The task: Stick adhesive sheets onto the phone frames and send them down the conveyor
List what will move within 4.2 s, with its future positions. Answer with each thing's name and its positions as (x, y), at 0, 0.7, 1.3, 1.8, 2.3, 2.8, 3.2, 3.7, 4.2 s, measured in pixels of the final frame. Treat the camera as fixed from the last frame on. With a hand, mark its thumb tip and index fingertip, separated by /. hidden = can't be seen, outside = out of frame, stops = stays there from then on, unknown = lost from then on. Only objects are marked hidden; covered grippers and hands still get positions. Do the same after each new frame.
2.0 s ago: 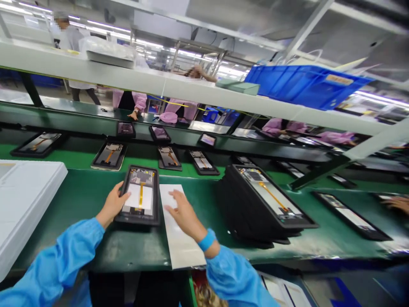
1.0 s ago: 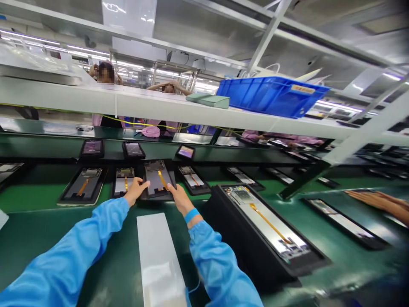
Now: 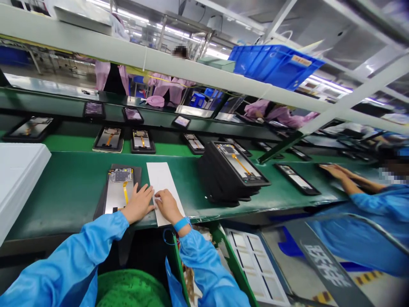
small grey adhesive patch: hidden hidden hidden hidden hidden (135, 179) (118, 179) stops
left hand: (155, 205)/(157, 193) (156, 209)/(157, 194) (156, 209)/(156, 194) (156, 209)/(156, 193) (156, 209)/(155, 193) (142, 210)/(146, 198) (108, 196)/(113, 189) (116, 191)/(119, 182) (119, 192)/(120, 183)
right hand: (158, 200)/(155, 196) (160, 202)/(155, 198) (159, 202)/(157, 197) (159, 203)/(156, 200) (158, 202)/(155, 202) (137, 176)/(141, 173) (120, 177)/(122, 175) (121, 177)/(120, 176) (121, 171)/(123, 173)

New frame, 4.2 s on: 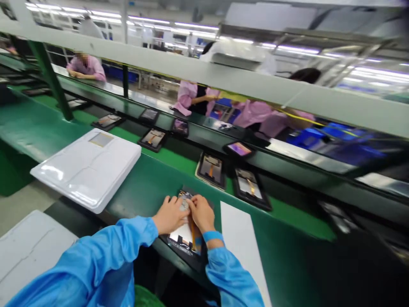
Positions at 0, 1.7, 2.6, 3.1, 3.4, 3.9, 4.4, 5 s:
flat silver battery: (100, 138) (190, 243) (204, 261) (215, 299) outside (196, 283) (160, 232) (183, 228)
tan adhesive backing strips: hidden (213, 256) (208, 279) outside outside hidden hidden hidden
left hand: (187, 224)/(189, 213) (202, 236)/(201, 231) (213, 247)/(212, 238) (219, 266)/(233, 280) (243, 294)/(252, 303) (197, 272)/(195, 255) (165, 219)/(162, 207) (190, 221)/(187, 207)
right hand: (190, 199)/(191, 202) (220, 288)/(212, 290) outside/(202, 297) outside outside (223, 303)/(213, 274) (192, 218)/(194, 206) (219, 212)/(211, 213)

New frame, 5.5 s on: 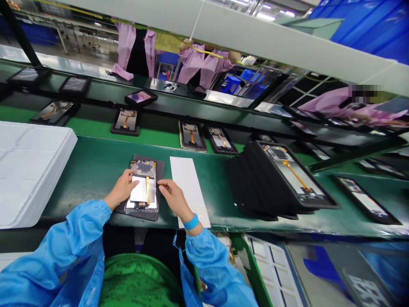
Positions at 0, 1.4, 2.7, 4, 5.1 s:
black tablet frame with orange cable: (142, 187) (156, 175) (185, 131) stops
black tablet frame with orange cable: (192, 135) (192, 135) (154, 174) (146, 186) (146, 186)
flat silver battery: (141, 189) (153, 179) hidden hidden hidden
small grey adhesive patch: hidden hidden hidden (212, 221) (143, 170)
left hand: (142, 183)/(137, 174) (149, 168)/(141, 155) (143, 178)/(135, 171) (186, 224)/(193, 211) (142, 182)/(146, 175)
right hand: (161, 187)/(158, 183) (179, 190)/(179, 177) (207, 205)/(207, 194) (216, 215)/(213, 216) (147, 169)/(146, 171)

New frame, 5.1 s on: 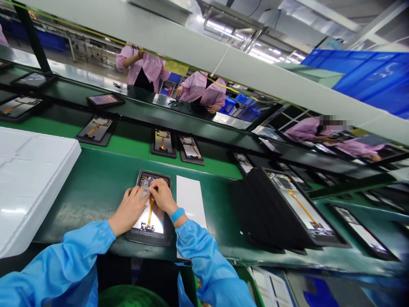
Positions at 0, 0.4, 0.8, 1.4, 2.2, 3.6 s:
flat silver battery: hidden hidden hidden outside outside (121, 254)
white plastic tray: (29, 179) (29, 179) outside outside outside outside
left hand: (145, 204)/(151, 196) (150, 204)/(150, 194) (51, 204)/(41, 201) outside outside (122, 248)/(122, 234)
right hand: (150, 189)/(150, 192) (150, 183)/(152, 183) (152, 182)/(152, 180) (152, 184)/(152, 185) (151, 183)/(152, 181) (156, 267)/(145, 263)

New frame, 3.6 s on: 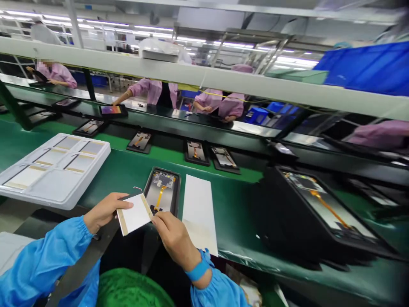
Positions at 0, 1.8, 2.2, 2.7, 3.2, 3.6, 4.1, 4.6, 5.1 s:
flat silver battery: (134, 213) (185, 255) (181, 239) (136, 206) (158, 196) (161, 196) (160, 196) (160, 195) (160, 199)
left hand: (135, 205)/(136, 203) (186, 243)/(189, 233) (171, 223)/(172, 216) (133, 194)/(130, 191) (160, 188)/(155, 183) (161, 187)/(156, 183) (161, 186)/(157, 183) (158, 188)/(157, 184) (154, 189)/(150, 180)

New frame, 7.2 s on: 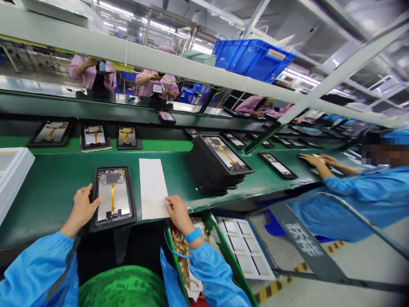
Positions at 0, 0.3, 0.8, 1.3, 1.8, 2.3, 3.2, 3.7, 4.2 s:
flat silver battery: outside outside outside outside outside outside outside (103, 199) (123, 211)
small grey adhesive patch: hidden hidden (166, 198) (110, 177) (107, 180) (105, 180) hidden hidden hidden
tan adhesive backing strips: hidden hidden hidden hidden hidden hidden hidden (114, 191) (139, 203)
right hand: (168, 205)/(165, 201) (168, 204)/(165, 201) (167, 195)/(167, 197) (115, 179)/(116, 175) (111, 180)/(111, 178) (111, 177)/(111, 175) unknown

